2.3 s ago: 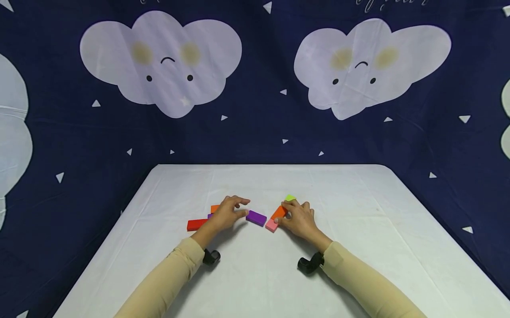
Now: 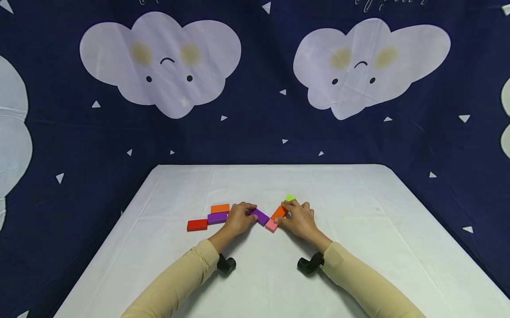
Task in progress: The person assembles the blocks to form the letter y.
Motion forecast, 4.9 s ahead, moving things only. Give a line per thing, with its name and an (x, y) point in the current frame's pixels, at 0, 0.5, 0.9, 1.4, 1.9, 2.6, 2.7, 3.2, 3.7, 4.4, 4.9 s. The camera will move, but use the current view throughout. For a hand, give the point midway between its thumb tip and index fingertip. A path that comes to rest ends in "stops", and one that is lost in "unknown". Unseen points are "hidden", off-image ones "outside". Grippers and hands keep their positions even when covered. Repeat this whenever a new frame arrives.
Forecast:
red block: (197, 225) (197, 225) (197, 225) (197, 225) (197, 225) (197, 225) (197, 225) (198, 225) (197, 225) (202, 209) (220, 201)
left hand: (258, 213) (258, 212) (257, 208) (242, 208) (217, 210) (198, 220) (197, 221) (197, 224) (196, 225) (202, 209) (219, 200)

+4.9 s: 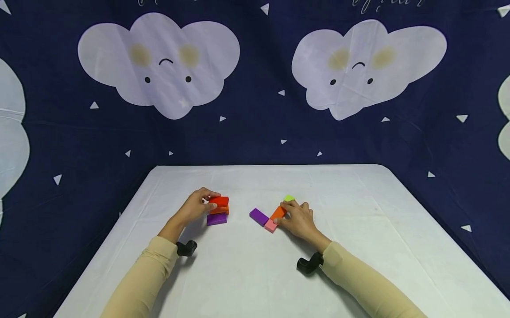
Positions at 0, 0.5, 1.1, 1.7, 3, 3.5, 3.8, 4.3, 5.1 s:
red block: (219, 201) (232, 199) (241, 202) (244, 207) stops
left hand: (218, 201) (231, 199) (240, 202) (244, 206) (240, 203) (241, 202) stops

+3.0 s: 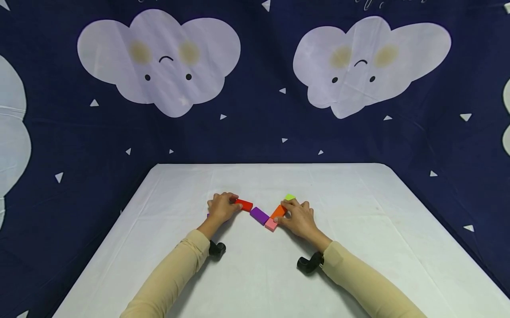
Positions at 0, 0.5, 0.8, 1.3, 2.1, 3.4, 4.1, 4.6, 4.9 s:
left hand: (240, 202) (242, 200) (243, 200) (245, 199) (245, 199) (212, 210) (210, 218) stops

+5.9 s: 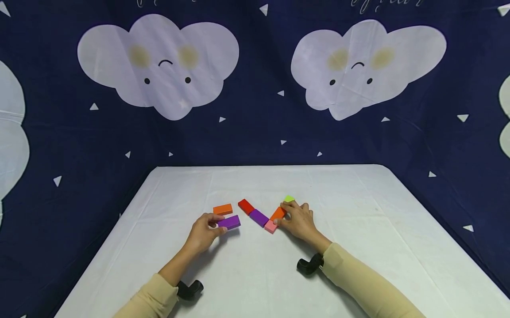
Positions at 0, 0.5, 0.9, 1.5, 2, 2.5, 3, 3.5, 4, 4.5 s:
purple block: (229, 223) (242, 231) (250, 233) (255, 235) (257, 238) (257, 239) (257, 239) (256, 239) (259, 239) (261, 240)
left hand: (225, 225) (239, 234) (247, 236) (253, 239) (255, 242) (253, 239) (254, 242) (255, 242) (258, 243) (261, 243)

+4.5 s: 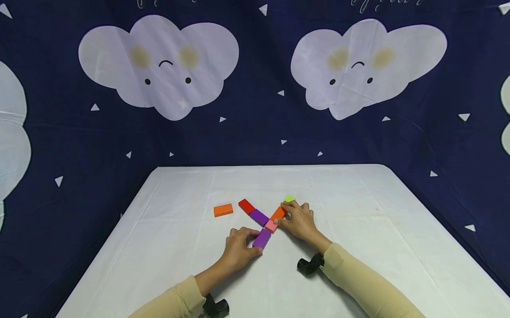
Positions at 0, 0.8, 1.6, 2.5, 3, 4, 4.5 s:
left hand: (261, 243) (264, 242) (247, 225) (225, 206) stops

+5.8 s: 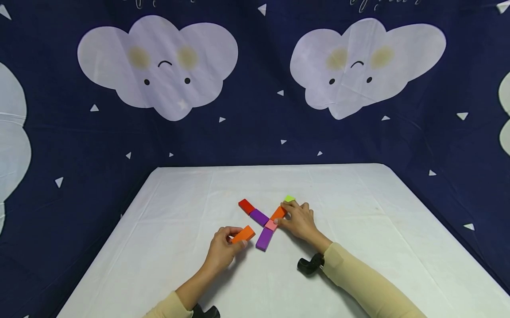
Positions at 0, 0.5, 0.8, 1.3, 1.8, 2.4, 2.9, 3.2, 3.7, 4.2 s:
orange block: (243, 236) (246, 246) (247, 251) (247, 257) (248, 259) (247, 260) (248, 259) (251, 259) (253, 259) (255, 259)
left hand: (245, 238) (249, 248) (249, 253) (251, 258) (246, 253) (245, 258) (247, 261) (251, 261) stops

